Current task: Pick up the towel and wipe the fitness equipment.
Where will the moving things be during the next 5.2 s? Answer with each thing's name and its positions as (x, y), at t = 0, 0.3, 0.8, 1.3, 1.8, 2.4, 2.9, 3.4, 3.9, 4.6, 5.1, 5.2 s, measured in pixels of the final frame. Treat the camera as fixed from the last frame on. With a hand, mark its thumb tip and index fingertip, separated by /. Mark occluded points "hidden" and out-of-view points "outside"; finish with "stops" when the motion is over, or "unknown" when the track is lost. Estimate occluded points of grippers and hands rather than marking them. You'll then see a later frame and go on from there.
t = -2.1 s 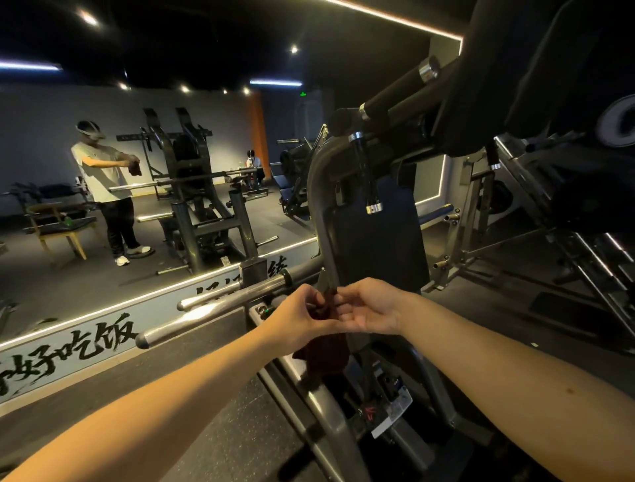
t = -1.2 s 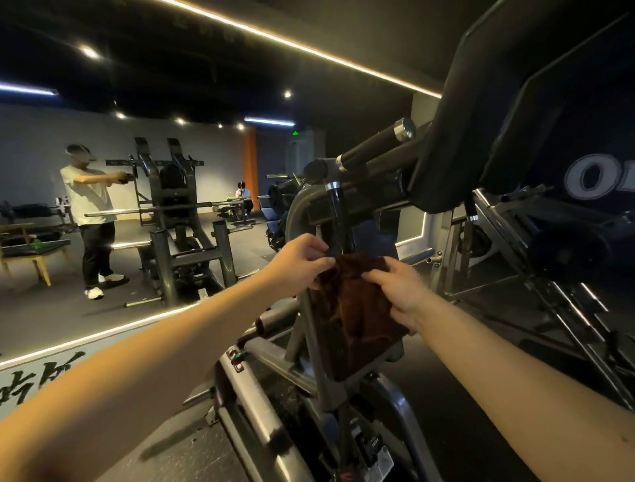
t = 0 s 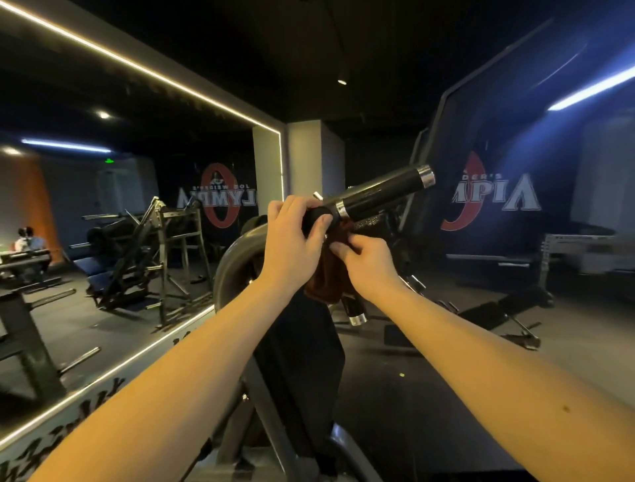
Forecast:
brown towel: (330, 270) (349, 280) (356, 279) (379, 322) (379, 375) (361, 380) (368, 265) (335, 268) (359, 299) (343, 274) (378, 307) (364, 262)
left hand: (325, 217)/(322, 209) (325, 220)/(321, 207) (332, 226)/(316, 203) (369, 293)/(365, 297) (370, 340)/(359, 341) (350, 329)/(353, 314) (332, 212)/(313, 193) (324, 218)/(319, 202) stops
right hand: (335, 243)/(328, 240) (359, 282)/(355, 286) (371, 255)/(364, 250) (382, 284)/(371, 283) (375, 329)/(365, 325) (372, 349)/(355, 338) (378, 222)/(383, 228) (335, 247)/(337, 234) (355, 281)/(353, 276) (344, 259)/(341, 254) (371, 284)/(362, 277) (361, 245)/(355, 231)

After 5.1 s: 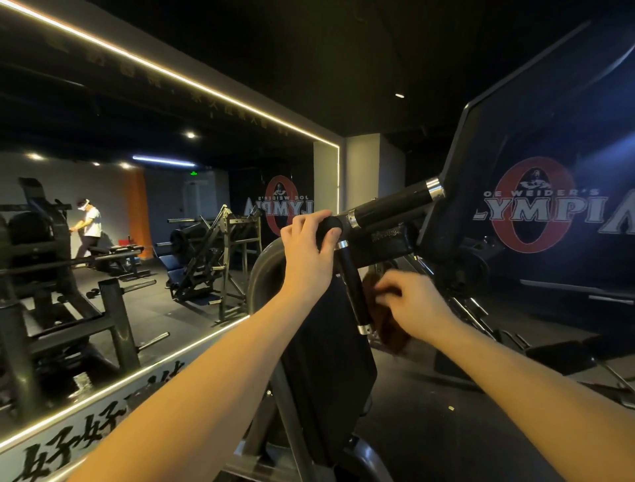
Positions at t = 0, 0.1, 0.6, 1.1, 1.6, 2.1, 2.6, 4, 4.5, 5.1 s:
brown towel: (384, 318) (373, 272) (362, 299) (368, 335) (324, 271) (341, 288) (362, 377) (387, 263) (368, 285) (371, 177)
left hand: (334, 229)/(330, 211) (334, 229)/(330, 212) (334, 232)/(328, 210) (358, 311)/(353, 305) (314, 255)/(308, 248) (344, 272)/(337, 264) (366, 370)/(361, 361) (335, 228)/(329, 215) (338, 227)/(328, 211) (327, 226)/(326, 210)
right hand: (380, 294)/(370, 287) (370, 255)/(365, 241) (368, 302)/(357, 293) (369, 313)/(371, 296) (373, 303)/(370, 282) (367, 316)/(362, 305) (384, 312)/(364, 304) (390, 245)/(387, 231) (366, 292)/(358, 283) (385, 196)/(381, 171)

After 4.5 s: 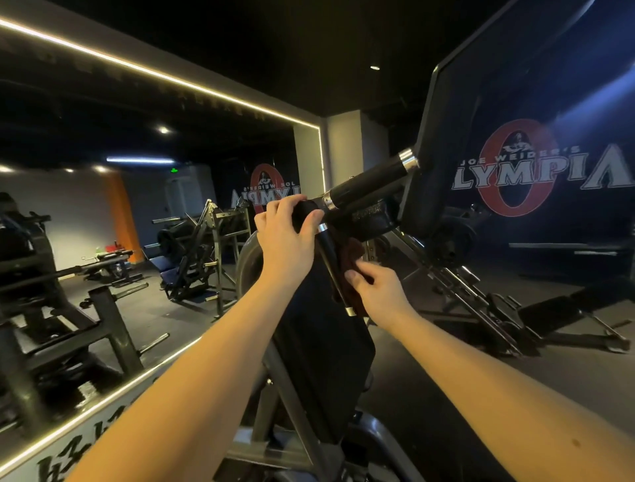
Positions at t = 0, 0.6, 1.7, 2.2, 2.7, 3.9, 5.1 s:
brown towel: (351, 266) (340, 154) (362, 180) (367, 201) (329, 201) (296, 200) (289, 293)
left hand: (314, 210)/(302, 195) (303, 211)/(300, 194) (306, 213)/(301, 196) (299, 211)/(302, 196) (292, 212)/(301, 197) (289, 220)/(282, 213) (276, 258)/(280, 254)
right hand: (350, 274)/(341, 265) (357, 173)/(350, 147) (372, 205)/(357, 190) (377, 183)/(394, 175) (326, 173)/(328, 160) (297, 195)/(303, 203) (302, 265)/(285, 253)

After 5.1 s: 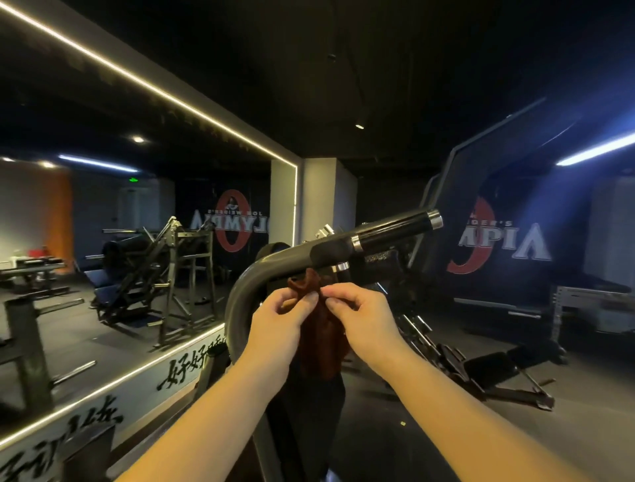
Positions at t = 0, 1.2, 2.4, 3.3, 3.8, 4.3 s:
brown towel: (319, 326) (310, 263) (253, 376) (248, 262) (284, 262) (312, 253)
left hand: (313, 291)/(313, 287) (318, 243)/(316, 236) (254, 342)/(266, 339) (248, 278)/(247, 280) (255, 270)/(254, 260) (269, 256)/(267, 251)
right hand: (332, 300)/(319, 287) (342, 296)/(350, 259) (267, 343)/(260, 337) (255, 269)/(254, 263) (276, 245)/(285, 248) (303, 247)/(296, 244)

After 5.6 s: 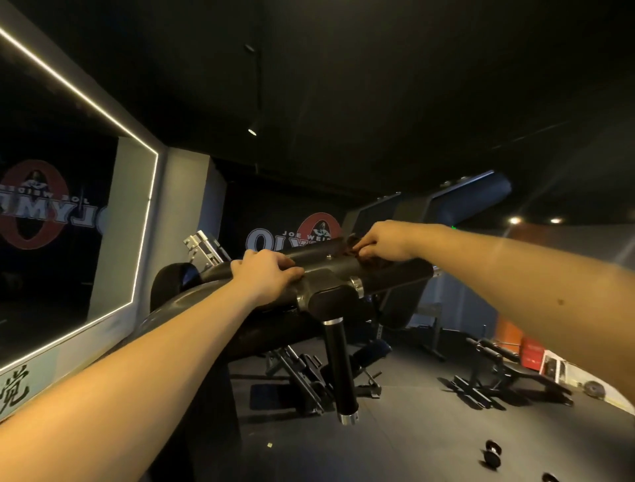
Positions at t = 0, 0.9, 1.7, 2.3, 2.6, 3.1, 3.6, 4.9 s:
brown towel: (355, 248) (388, 238) (433, 181) (413, 207) (386, 224) (323, 259) (243, 291) (135, 333)
left hand: (301, 265)/(297, 265) (362, 263)/(350, 259) (372, 257)/(362, 250) (354, 262)/(347, 253) (319, 264)/(314, 255) (256, 284)/(252, 269) (187, 307)/(179, 294) (107, 380)/(107, 365)
right hand: (359, 253)/(352, 253) (395, 231)/(390, 233) (437, 174)/(445, 182) (405, 207)/(406, 201) (392, 223)/(393, 221) (329, 265)/(318, 256) (246, 293)/(236, 276) (162, 355)/(142, 337)

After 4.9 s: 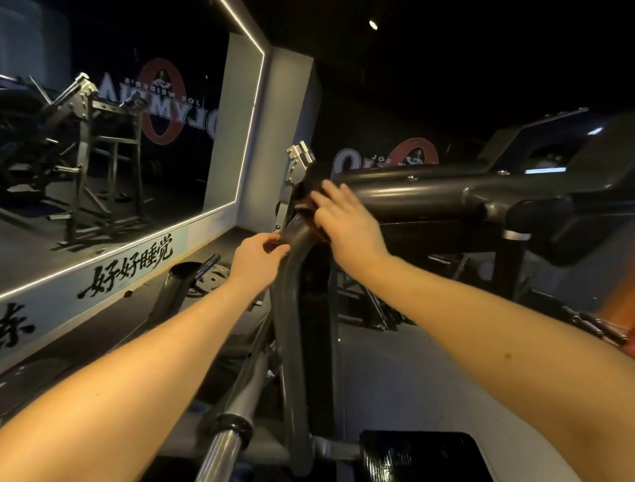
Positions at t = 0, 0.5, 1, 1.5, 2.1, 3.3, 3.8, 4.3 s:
brown towel: (310, 214) (303, 375) outside outside outside (73, 427) (134, 364) (210, 311)
left hand: (286, 247)/(282, 236) (293, 336)/(293, 316) outside outside outside (45, 422)/(79, 385) (145, 326)/(143, 328) (218, 278)/(212, 281)
right hand: (328, 237)/(315, 218) (310, 362)/(319, 351) (356, 465)/outside outside outside (66, 452)/(129, 435) (142, 343)/(139, 343) (232, 280)/(229, 276)

